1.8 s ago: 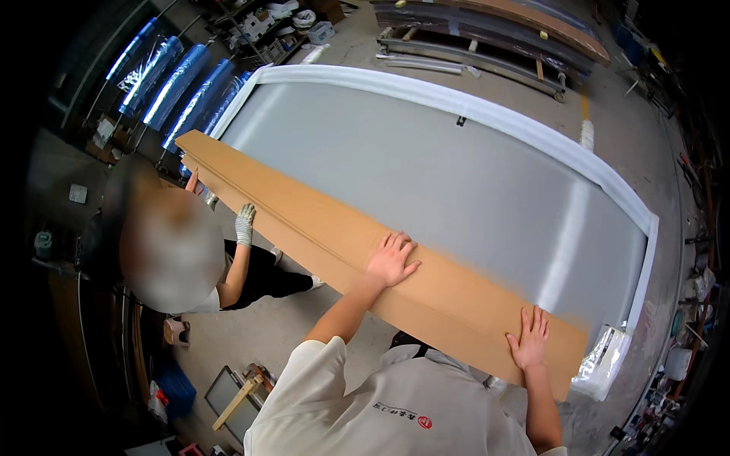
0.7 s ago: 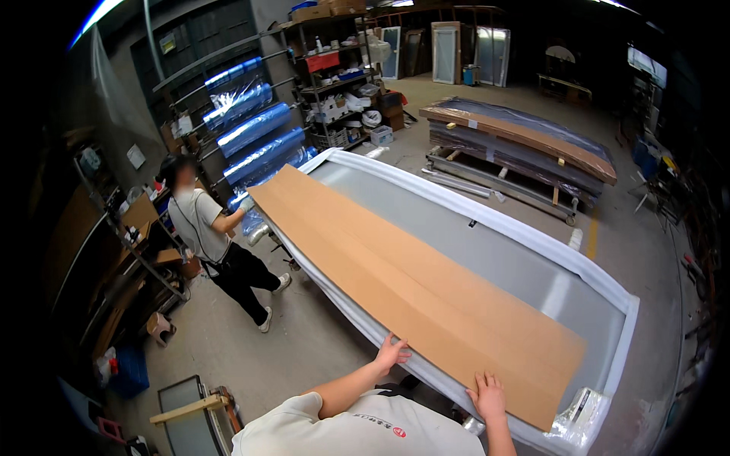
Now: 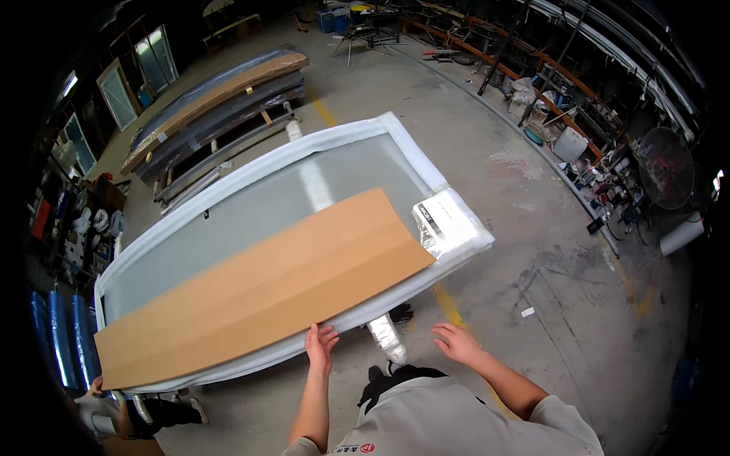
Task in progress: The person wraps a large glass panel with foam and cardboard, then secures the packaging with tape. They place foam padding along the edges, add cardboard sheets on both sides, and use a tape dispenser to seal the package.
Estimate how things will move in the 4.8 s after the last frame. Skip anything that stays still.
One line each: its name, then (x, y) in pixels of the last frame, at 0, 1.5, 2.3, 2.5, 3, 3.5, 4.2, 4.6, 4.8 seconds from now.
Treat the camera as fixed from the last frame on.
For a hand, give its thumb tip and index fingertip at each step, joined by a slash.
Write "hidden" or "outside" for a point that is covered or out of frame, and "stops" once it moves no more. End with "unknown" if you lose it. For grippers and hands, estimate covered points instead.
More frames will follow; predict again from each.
long creased cardboard sheet: (268, 299) (332, 262) (313, 283) stops
long creased cardboard sheet: hidden (264, 251) (264, 251) (270, 297) (332, 402) (334, 391) (336, 393) (317, 360) (303, 334)
left hand: (312, 324)/(321, 324) (401, 287)/(387, 294) (432, 257)/(417, 267) (433, 256)/(417, 272) (468, 350)/(466, 350) (474, 339)/(473, 338) (471, 332)/(469, 330) (453, 288)/(447, 294) (458, 276)/(447, 278)
right hand: (435, 341)/(432, 331) (470, 202)/(469, 202) (395, 193)/(372, 166) (380, 217)/(356, 205) (466, 237)/(462, 235) (441, 195)/(428, 219) (430, 191)/(421, 217) stops

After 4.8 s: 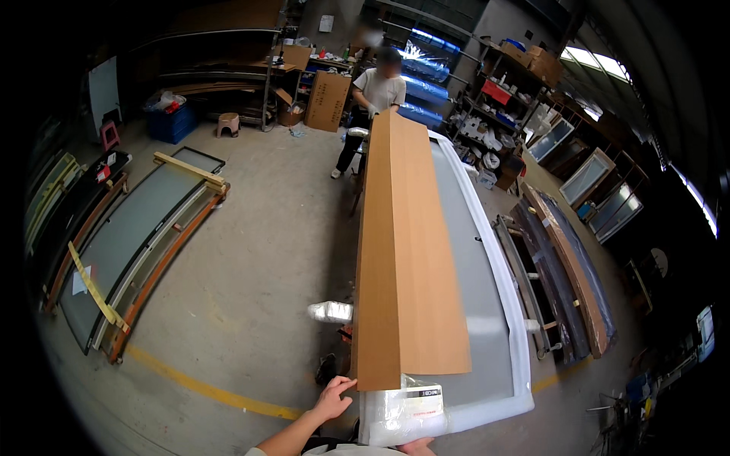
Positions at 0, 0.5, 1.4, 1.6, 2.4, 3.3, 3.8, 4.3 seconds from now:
long creased cardboard sheet: (424, 239) (424, 239) (438, 258) (441, 258) (532, 294) (549, 304) (555, 287) (548, 292)
foam-edged glass panel: (433, 262) (443, 272) (439, 278) stops
left hand: (350, 396)/(354, 385) (373, 364)/(342, 351) (356, 381)/(344, 375) (353, 391)/(331, 382) (372, 423)/(361, 415) (478, 435)/(463, 435) (505, 408)/(493, 414) (516, 408)/(506, 413)
right hand: (441, 412)/(417, 397) (439, 418)/(415, 398) (454, 352)/(459, 352) (459, 346)/(462, 347) (570, 365)/(571, 363) (548, 379)/(546, 378) (561, 345)/(561, 344) (562, 348)/(562, 345)

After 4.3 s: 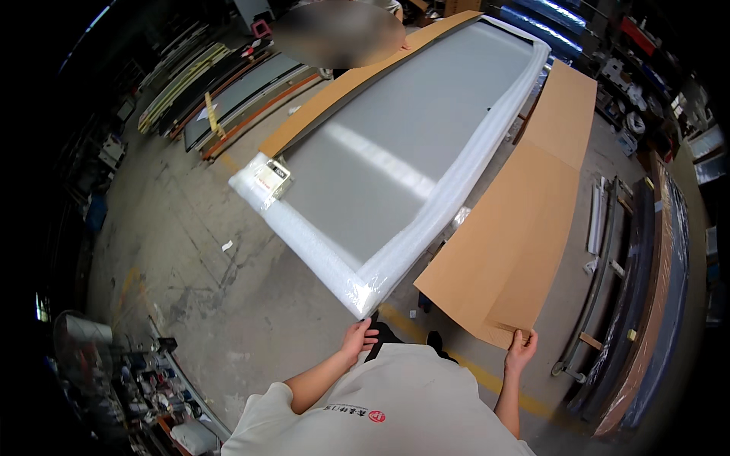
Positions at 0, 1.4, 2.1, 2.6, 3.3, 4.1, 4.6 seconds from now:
long creased cardboard sheet: (530, 199) (506, 216) (471, 251) (386, 197) (408, 107) (394, 96) (394, 96)
foam-edged glass panel: (399, 131) (399, 131) (399, 131) (399, 131) (399, 131) (399, 118) (388, 109)
left hand: (369, 318)/(370, 323) (452, 301)/(448, 300) (393, 316)/(386, 312) (253, 279)/(257, 271) (207, 248)/(212, 247) (289, 142)/(297, 148) unknown
right hand: (520, 331)/(525, 328) (514, 297)/(504, 293) (475, 305)/(469, 299) (414, 277)/(421, 272) (426, 203)/(445, 201) (313, 261)/(310, 254) (292, 235)/(298, 211)

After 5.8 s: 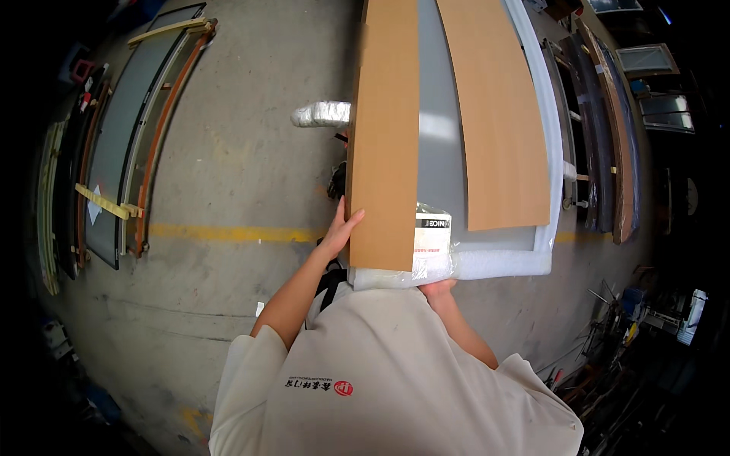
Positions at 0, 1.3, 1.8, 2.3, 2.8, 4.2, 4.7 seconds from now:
long creased cardboard sheet: (493, 80) (493, 80) (498, 77) (492, 77) (492, 77) (507, 78) (573, 114)
long creased cardboard sheet: (387, 108) (376, 55) (382, 50) (379, 52) (384, 60) (392, 48) (395, 52)
foam-edged glass panel: (451, 97) (453, 80) (453, 80) (453, 80) (464, 82) (465, 92) (465, 92)
left hand: (364, 210)/(343, 197) (369, 216)/(341, 197) (353, 221)/(335, 210) (341, 223)/(333, 216) (354, 227)/(340, 217) (376, 230)/(360, 215) (368, 247)/(354, 235)
right hand: (456, 256)/(436, 237) (488, 268)/(489, 268) (496, 218)/(488, 218) (490, 264)/(483, 266) (493, 266)/(480, 243) (515, 208)/(514, 207) (595, 227)/(589, 222)

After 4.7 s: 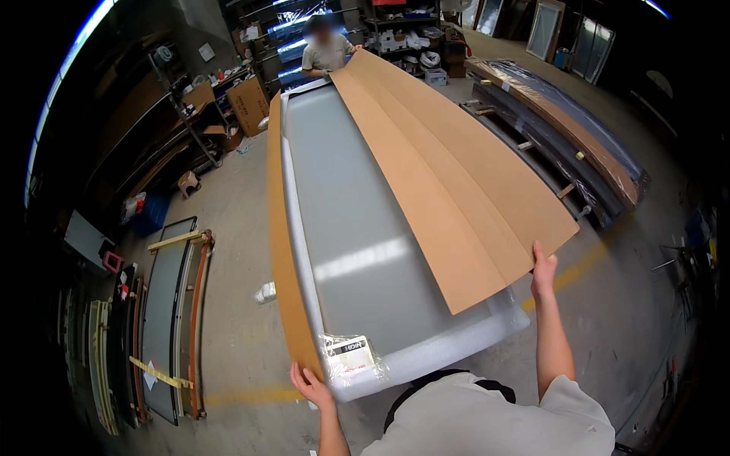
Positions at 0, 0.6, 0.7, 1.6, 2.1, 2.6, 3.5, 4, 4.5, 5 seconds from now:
long creased cardboard sheet: (439, 171) (487, 166) (481, 169) (497, 203) (471, 201) (464, 207) (440, 206) (434, 195) (432, 188) (435, 193)
long creased cardboard sheet: (282, 234) (295, 218) stops
foam-edged glass panel: (365, 217) (365, 217) (365, 217) (372, 222) (366, 217) (364, 219) (364, 233) (363, 214) stops
left hand: (305, 371)/(297, 365) (407, 402)/(412, 399) (432, 384)/(438, 380) (453, 352)/(459, 337) (451, 351)/(460, 333) (453, 353)/(461, 335) (459, 356)/(467, 340) (445, 368)/(428, 372) (492, 314)/(474, 297) (484, 341)/(468, 330)
right hand: (534, 245)/(531, 244) (564, 252)/(561, 254) (559, 267)/(555, 270) (552, 286)/(550, 286) (525, 309)/(520, 312) (511, 300)/(505, 280) (490, 295)/(494, 272) (487, 295)/(490, 275) (490, 302)/(491, 280) (495, 304)/(493, 283)

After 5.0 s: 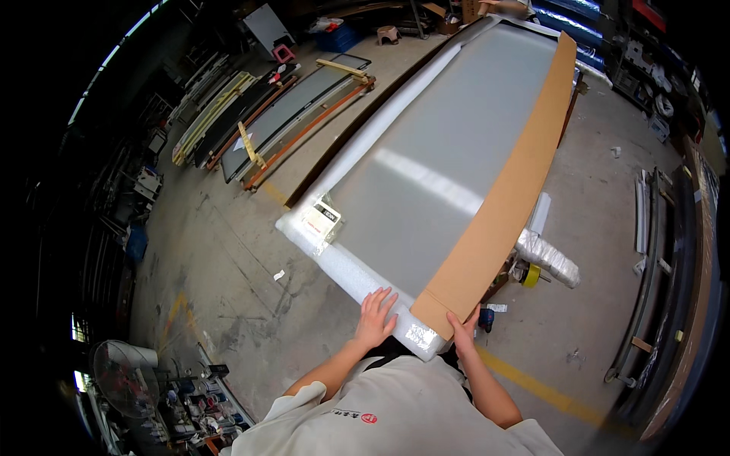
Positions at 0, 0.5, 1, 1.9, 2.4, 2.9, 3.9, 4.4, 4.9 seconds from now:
long creased cardboard sheet: (519, 182) (517, 182) (527, 169) (530, 163) (527, 161) (527, 164) (526, 170) (522, 172) (519, 175)
long creased cardboard sheet: (371, 108) (371, 108) (384, 119) (385, 103) stops
left hand: (394, 317)/(393, 294) (286, 210)/(277, 201) (325, 214)/(311, 200) (324, 220)/(309, 189) (328, 217)/(318, 183) stops
right hand: (449, 314)/(478, 304) (465, 315)/(478, 307) (466, 316)/(486, 314) (453, 318)/(483, 320) (452, 319)/(477, 316) (454, 319)/(481, 324) (451, 317)/(476, 318) (450, 313)/(476, 319) (448, 312)/(475, 322)

